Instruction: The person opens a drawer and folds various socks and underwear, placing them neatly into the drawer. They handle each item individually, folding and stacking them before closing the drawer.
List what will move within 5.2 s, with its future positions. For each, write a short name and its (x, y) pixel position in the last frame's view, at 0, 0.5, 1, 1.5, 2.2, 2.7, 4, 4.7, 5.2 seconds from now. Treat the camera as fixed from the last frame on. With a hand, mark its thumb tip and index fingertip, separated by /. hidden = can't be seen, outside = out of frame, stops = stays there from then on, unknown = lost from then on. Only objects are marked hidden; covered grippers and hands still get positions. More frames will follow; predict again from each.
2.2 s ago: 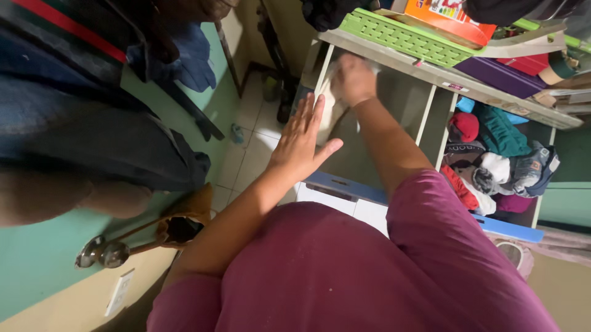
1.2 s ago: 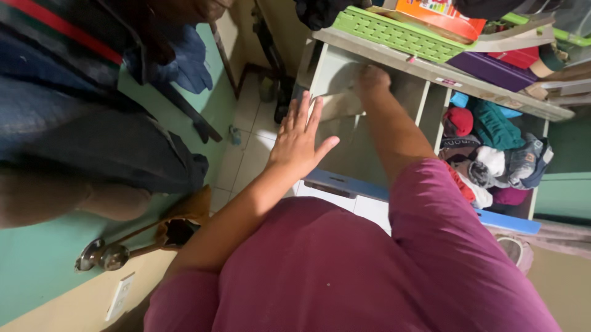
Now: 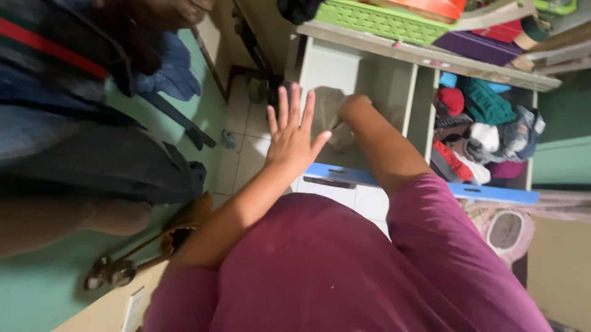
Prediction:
cream wiping cloth: (337, 124) (366, 118) (339, 101) (348, 80) (346, 79) (343, 79) (318, 111) (380, 92) (379, 94)
left hand: (328, 134)/(309, 90) (355, 113)/(354, 111) (344, 51)/(342, 63) (373, 69)/(374, 57) (373, 67)/(377, 55) (372, 64)/(371, 55) (370, 140)/(367, 134) (395, 71)/(387, 56) (392, 63)/(394, 64)
right hand: (338, 112)/(342, 106) (383, 120)/(386, 98) (390, 154)/(389, 142) (394, 153)/(394, 144) (393, 152)/(395, 143) (393, 154)/(394, 143) (384, 155)/(390, 137) (392, 153)/(399, 134) (407, 151)/(415, 150)

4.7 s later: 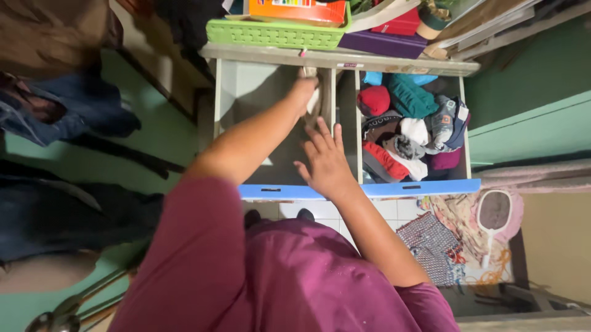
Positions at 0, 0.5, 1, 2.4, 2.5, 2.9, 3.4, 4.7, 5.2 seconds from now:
cream wiping cloth: (311, 97) (309, 100) (312, 128) hidden hidden hidden (253, 164) (196, 132) (255, 121)
left hand: (320, 74)/(313, 60) (315, 68)/(318, 68) (327, 136)/(331, 138) (224, 170)/(217, 141) (222, 167)/(216, 140) (225, 174)/(221, 143) (174, 176)/(149, 143) (193, 166)/(155, 140) (231, 161)/(203, 129)
right hand: (296, 163)/(300, 143) (307, 160)/(313, 158) (309, 153)/(313, 148) (240, 172)/(232, 158) (244, 173)/(235, 159) (235, 157)/(226, 143) (242, 167)/(234, 155) (204, 132)/(187, 125) (256, 107)/(263, 98)

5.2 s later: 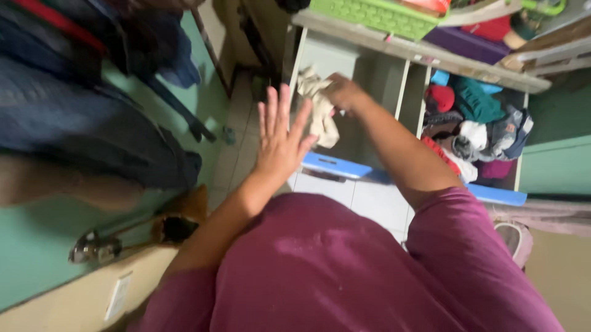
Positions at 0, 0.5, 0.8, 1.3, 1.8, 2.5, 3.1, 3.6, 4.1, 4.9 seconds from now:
cream wiping cloth: (319, 106) (315, 66) (315, 70) (315, 78) (310, 79) (314, 109) (345, 62) hidden hidden (325, 61)
left hand: (317, 136)/(307, 101) (326, 143)/(318, 105) (326, 141)/(318, 103) (328, 145)/(321, 104) (328, 144)/(317, 103) (329, 143)/(318, 102) (327, 140)/(317, 103) (331, 147)/(321, 107) (330, 150)/(320, 108) (332, 152)/(328, 109)
right hand: (325, 93)/(330, 86) (301, 87)/(306, 65) (302, 135)/(297, 119) (311, 73)/(312, 52) (309, 80)/(309, 66) (314, 101)/(307, 74) (341, 82)/(334, 66) (310, 134)/(299, 116) (311, 145)/(298, 124) (321, 78)/(317, 57)

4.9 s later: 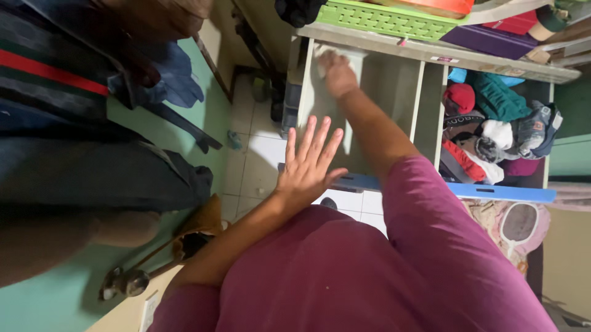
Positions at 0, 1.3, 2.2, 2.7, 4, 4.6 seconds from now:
cream wiping cloth: (326, 63) (390, 64) (418, 134) (484, 203) (486, 195) (482, 198)
red rolled underwear: (459, 98) (459, 98) (459, 98) (459, 98) (365, 59) (457, 71)
left hand: (345, 172)/(338, 129) (349, 194)/(344, 139) (357, 193)/(349, 129) (472, 127)/(512, 108) (362, 70)/(346, 54) (524, 92)/(567, 82)
right hand: (323, 81)/(317, 59) (352, 89)/(348, 78) (402, 145)/(391, 135) (490, 225)/(485, 213) (497, 221)/(491, 203) (489, 221)/(486, 205)

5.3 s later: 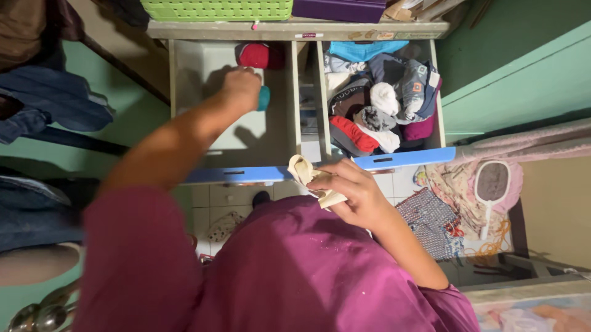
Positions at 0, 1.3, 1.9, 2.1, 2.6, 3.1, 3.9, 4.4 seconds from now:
teal folded underwear: (259, 97) (253, 79) stops
gray patterned underwear: (414, 89) (414, 89) (248, 109) (260, 120) (258, 111) (255, 95) stops
dark brown underwear with lettered waistband: (350, 98) (350, 98) (350, 98) (350, 98) (350, 98) (339, 99) (273, 114) (261, 113)
left hand: (252, 100)/(254, 84) (406, 99)/(436, 97) (256, 114)/(241, 109) (251, 119)/(262, 110) (273, 78)/(273, 77) (348, 101)/(359, 67) (264, 122)/(273, 110) (260, 108)/(262, 98)

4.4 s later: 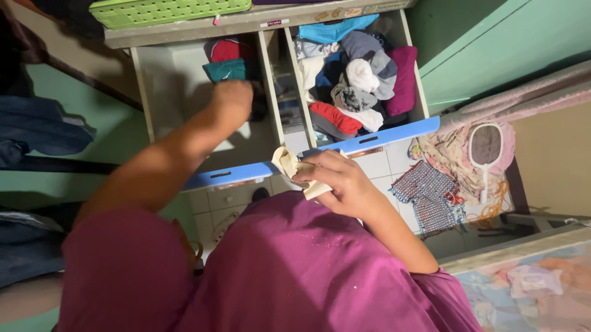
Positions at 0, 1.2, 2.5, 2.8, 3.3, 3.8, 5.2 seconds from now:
cream wiping cloth: (295, 171) (300, 164) (304, 166) (305, 166) (314, 164) (325, 145) (325, 160)
bright red underwear with gray band: (334, 119) (255, 134) (239, 133) stops
magenta folded underwear: (402, 81) (402, 81) (402, 81) (402, 81) (406, 84) (252, 66) (254, 146)
left hand: (247, 104)/(248, 93) (257, 137)/(265, 124) (242, 130)/(242, 124) (342, 55)/(339, 47) (410, 74)/(413, 50) (246, 55)/(238, 48) (309, 62)/(312, 52)
right hand: (317, 191)/(300, 176) (320, 184)/(303, 170) (325, 189)/(308, 174) (326, 189)/(310, 174) (333, 187)/(319, 172) (341, 169)/(330, 155) (342, 182)/(329, 166)

